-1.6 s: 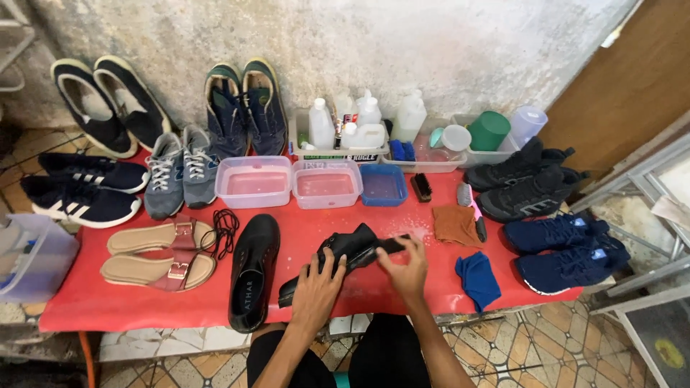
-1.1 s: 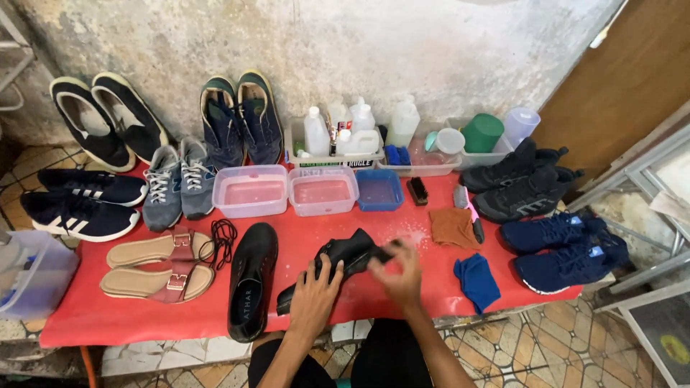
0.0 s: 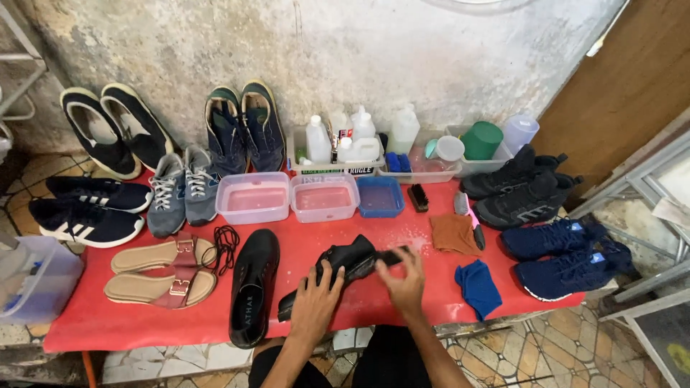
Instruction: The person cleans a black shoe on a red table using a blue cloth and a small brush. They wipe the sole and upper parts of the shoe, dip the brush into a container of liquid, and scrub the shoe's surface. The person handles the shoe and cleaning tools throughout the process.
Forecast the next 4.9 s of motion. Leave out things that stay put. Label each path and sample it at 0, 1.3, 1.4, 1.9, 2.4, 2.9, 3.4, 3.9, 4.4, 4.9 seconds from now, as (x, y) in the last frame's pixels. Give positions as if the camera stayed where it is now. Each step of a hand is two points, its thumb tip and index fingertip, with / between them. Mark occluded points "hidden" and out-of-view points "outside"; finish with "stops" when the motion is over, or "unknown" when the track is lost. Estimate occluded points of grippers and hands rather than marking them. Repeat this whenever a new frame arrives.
black scrubbing brush: (392, 257) (382, 258) (384, 259) (388, 256) (388, 258) (377, 269) (378, 270) (382, 261) (390, 254) (387, 257)
right hand: (378, 266)/(391, 250) (365, 271)/(379, 252) (365, 267)/(381, 254) (368, 263)/(386, 249) (369, 267)/(385, 254) (362, 287)/(372, 263) (368, 291)/(373, 265) (365, 277)/(376, 257) (375, 263)/(391, 248) (369, 266)/(386, 252)

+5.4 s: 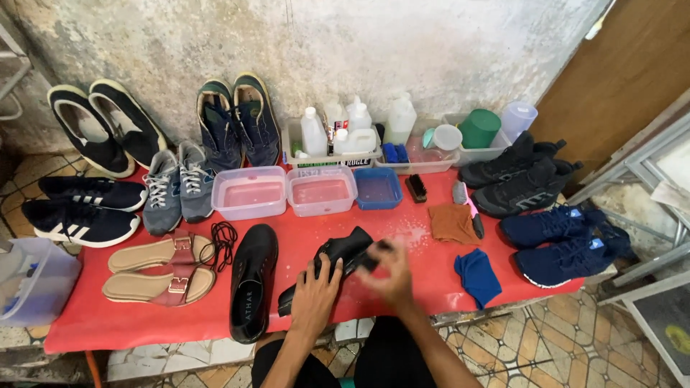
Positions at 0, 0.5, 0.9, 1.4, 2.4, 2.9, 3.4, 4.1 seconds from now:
black scrubbing brush: (375, 255) (372, 260) (387, 242) (388, 244) (367, 261) (366, 258) (379, 252) (370, 257)
right hand: (359, 274)/(369, 250) (359, 279)/(367, 254) (372, 251)/(387, 238) (371, 252)/(386, 239) (355, 282)/(358, 255) (353, 276)/(359, 252) (361, 263)/(373, 244) (355, 278)/(364, 250)

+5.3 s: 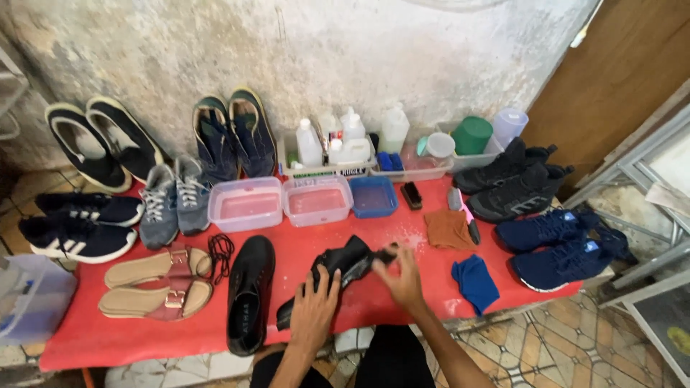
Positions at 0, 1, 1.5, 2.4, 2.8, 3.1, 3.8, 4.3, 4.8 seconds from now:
black scrubbing brush: (384, 257) (374, 262) (386, 255) (363, 268) (379, 251) (381, 251) (380, 252) (385, 252) (359, 268)
right hand: (376, 267)/(386, 249) (364, 276)/(374, 255) (375, 261)/(390, 246) (351, 285)/(360, 260) (362, 261)/(376, 244) (362, 260)/(379, 245) (365, 261)/(380, 245) (366, 265)/(381, 248) (344, 287)/(352, 265)

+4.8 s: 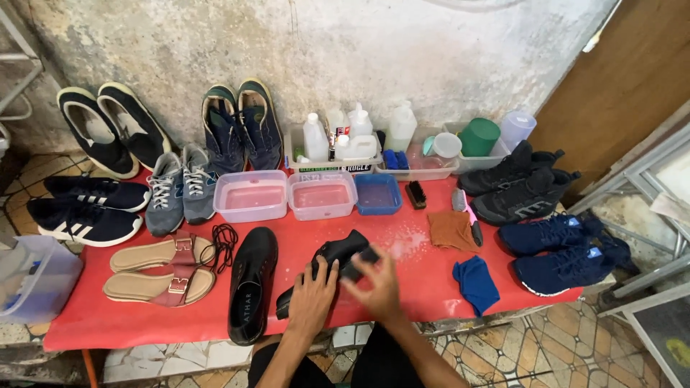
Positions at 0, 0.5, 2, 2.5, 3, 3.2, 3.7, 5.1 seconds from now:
black scrubbing brush: (360, 264) (361, 265) (380, 258) (378, 253) (382, 247) (372, 254) (365, 267) (361, 268)
right hand: (344, 282)/(353, 260) (346, 280)/(355, 259) (372, 272)/(380, 246) (362, 268)/(370, 248) (364, 258)/(377, 236) (355, 270)/(364, 245) (354, 287)/(358, 261) (344, 284)/(350, 258)

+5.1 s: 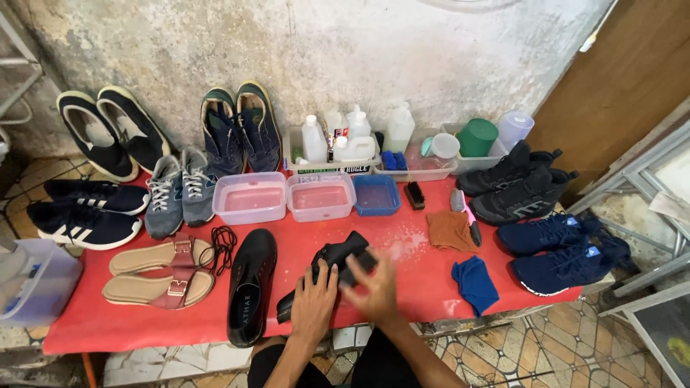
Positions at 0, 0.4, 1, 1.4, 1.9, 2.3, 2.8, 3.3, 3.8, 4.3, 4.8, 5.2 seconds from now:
black scrubbing brush: (359, 268) (362, 265) (366, 260) (377, 253) (372, 256) (384, 248) (376, 255) (359, 266) (367, 259) (385, 249) (379, 253) (385, 252)
left hand: (326, 293)/(330, 264) (339, 289)/(331, 265) stops
right hand: (342, 285)/(348, 259) (351, 279)/(358, 253) (350, 279)/(354, 254) (358, 265)/(371, 243) (356, 270)/(363, 248) (374, 253)/(386, 237) (362, 270)/(370, 247) (346, 284)/(350, 259) (350, 272)/(360, 246) (370, 255)/(383, 238) (363, 269)/(371, 244) (363, 265)/(389, 241)

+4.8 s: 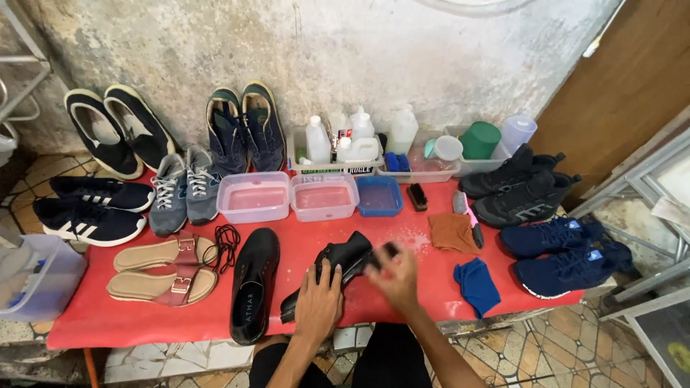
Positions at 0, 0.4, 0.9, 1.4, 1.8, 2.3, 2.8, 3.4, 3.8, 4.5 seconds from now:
black scrubbing brush: (383, 255) (388, 255) (380, 258) (362, 270) (381, 256) (364, 266) (386, 254) (383, 257) (400, 260) (413, 273)
right hand: (367, 271)/(375, 246) (367, 267)/(393, 244) (361, 270)/(371, 249) (346, 286)/(352, 263) (362, 266)/(375, 243) (349, 286)/(355, 261) (368, 264)/(382, 248) (361, 265)/(374, 248) (386, 269)/(415, 240) (455, 285)/(484, 280)

